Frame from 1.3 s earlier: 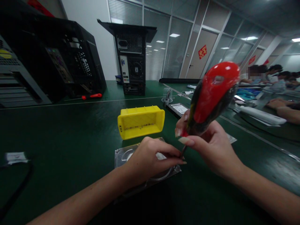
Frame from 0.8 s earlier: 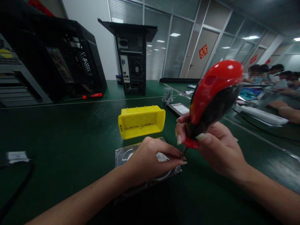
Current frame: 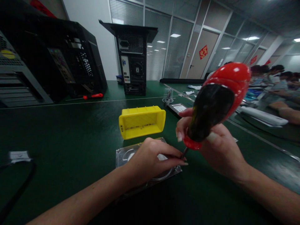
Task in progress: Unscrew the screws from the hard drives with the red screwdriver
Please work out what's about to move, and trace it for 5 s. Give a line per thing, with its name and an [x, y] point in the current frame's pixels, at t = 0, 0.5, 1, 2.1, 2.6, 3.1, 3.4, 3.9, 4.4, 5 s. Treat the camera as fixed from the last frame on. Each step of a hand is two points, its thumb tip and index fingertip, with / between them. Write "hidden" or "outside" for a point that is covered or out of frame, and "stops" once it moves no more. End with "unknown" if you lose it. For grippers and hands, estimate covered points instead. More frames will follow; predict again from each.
left hand: [185, 165]/[187, 161] [186, 166]/[187, 160] [185, 164]/[188, 161] [186, 167]/[183, 160] [184, 164]/[184, 160] [185, 165]/[186, 160] [184, 164]/[186, 160] [186, 166]/[186, 161] [187, 172]/[184, 163] [185, 164]/[186, 160]
right hand: [202, 135]/[183, 120] [195, 140]/[189, 125] [189, 139]/[190, 125] [185, 139]/[189, 126] [208, 125]/[179, 116] [196, 138]/[187, 124] [211, 133]/[185, 113] [196, 138]/[183, 123] [193, 137]/[188, 123] [196, 133]/[189, 119]

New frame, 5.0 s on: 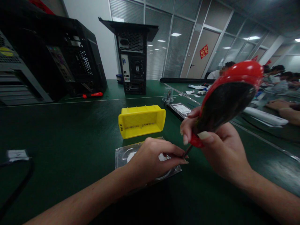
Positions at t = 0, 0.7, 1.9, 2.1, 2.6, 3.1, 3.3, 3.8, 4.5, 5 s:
red and black screwdriver: [221, 108] [220, 108] [210, 116] [209, 115] [207, 109] [216, 107] [217, 109] [223, 111] [222, 110] [208, 109]
left hand: [185, 164]/[186, 160] [187, 164]/[187, 159] [186, 173]/[186, 161] [185, 172]/[186, 160] [188, 169]/[188, 162] [185, 155]/[188, 153] [172, 133]/[177, 135] [157, 118]/[159, 119] [192, 171]/[186, 161] [189, 164]/[187, 162]
right hand: [197, 133]/[190, 119] [206, 130]/[190, 111] [196, 131]/[187, 124] [191, 133]/[189, 127] [203, 123]/[186, 112] [200, 129]/[191, 117] [199, 133]/[194, 125] [196, 134]/[193, 127] [191, 136]/[192, 134] [204, 128]/[193, 118]

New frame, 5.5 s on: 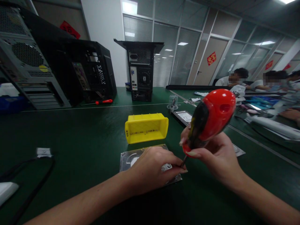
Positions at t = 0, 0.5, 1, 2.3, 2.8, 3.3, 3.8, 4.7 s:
left hand: [186, 173]/[186, 172] [191, 178]/[186, 167] [189, 173]/[186, 168] [184, 173]/[181, 165] [174, 189]/[178, 160] [175, 195]/[180, 171] [176, 193]/[179, 172] [174, 191]/[179, 172]
right hand: [183, 151]/[187, 137] [180, 150]/[186, 143] [204, 144]/[181, 136] [198, 150]/[180, 142] [194, 139]/[184, 130] [203, 131]/[182, 125] [192, 141]/[183, 130] [203, 130]/[181, 124]

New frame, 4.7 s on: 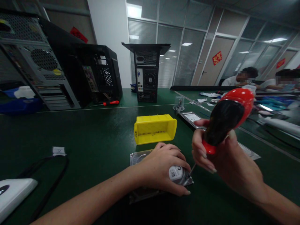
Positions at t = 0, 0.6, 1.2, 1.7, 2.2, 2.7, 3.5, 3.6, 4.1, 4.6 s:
red and black screwdriver: [223, 122] [223, 122] [217, 120] [232, 128] [222, 122] [204, 130] [193, 144] [194, 146] [208, 170] [213, 176]
silver hard drive with white label: [159, 171] [159, 172] [159, 171] [159, 171] [159, 171] [161, 172] [167, 178] [168, 181] [173, 186] [175, 191]
left hand: [187, 194]/[191, 174] [187, 196]/[190, 174] [187, 195]/[191, 175] [189, 197]/[190, 174] [189, 199]/[190, 175] [168, 218]/[179, 141] [133, 211]/[160, 149] [130, 209]/[162, 149] [142, 179]/[164, 137] [146, 186]/[155, 160]
right hand: [221, 131]/[196, 125] [211, 135]/[201, 132] [215, 133]/[198, 122] [200, 153]/[208, 140] [221, 130]/[203, 126] [193, 134]/[199, 137] [183, 149]/[178, 145] [187, 153]/[181, 149] [228, 204]/[209, 195] [241, 211]/[212, 198]

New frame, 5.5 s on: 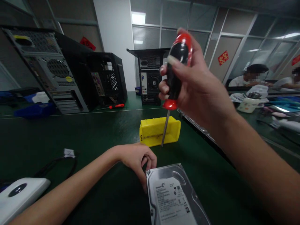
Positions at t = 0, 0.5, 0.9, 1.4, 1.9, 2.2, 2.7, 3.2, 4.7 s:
red and black screwdriver: [175, 81] [152, 113] [149, 116] [148, 120] [149, 122] [150, 122] stops
left hand: [144, 193]/[151, 175] [146, 193]/[151, 176] [146, 188]/[152, 175] [145, 187]/[152, 174] [145, 188]/[151, 175] stops
right hand: [167, 69]/[175, 34] [145, 105]/[150, 71] [141, 115]/[145, 83] [141, 118]/[144, 89] [153, 98]/[143, 90] [152, 103]/[145, 91] [147, 106]/[145, 90] [151, 95]/[142, 98] [149, 95]/[142, 95]

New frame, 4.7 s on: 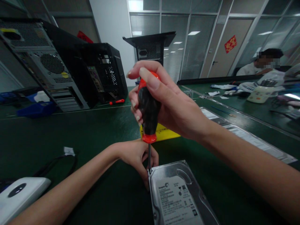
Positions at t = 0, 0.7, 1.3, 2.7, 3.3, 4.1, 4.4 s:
right hand: [145, 76]/[134, 77] [147, 80]/[139, 84] [154, 66]/[126, 85] [135, 73]/[133, 85] [149, 77]/[140, 88] [146, 77]/[131, 82] [144, 76]/[129, 77]

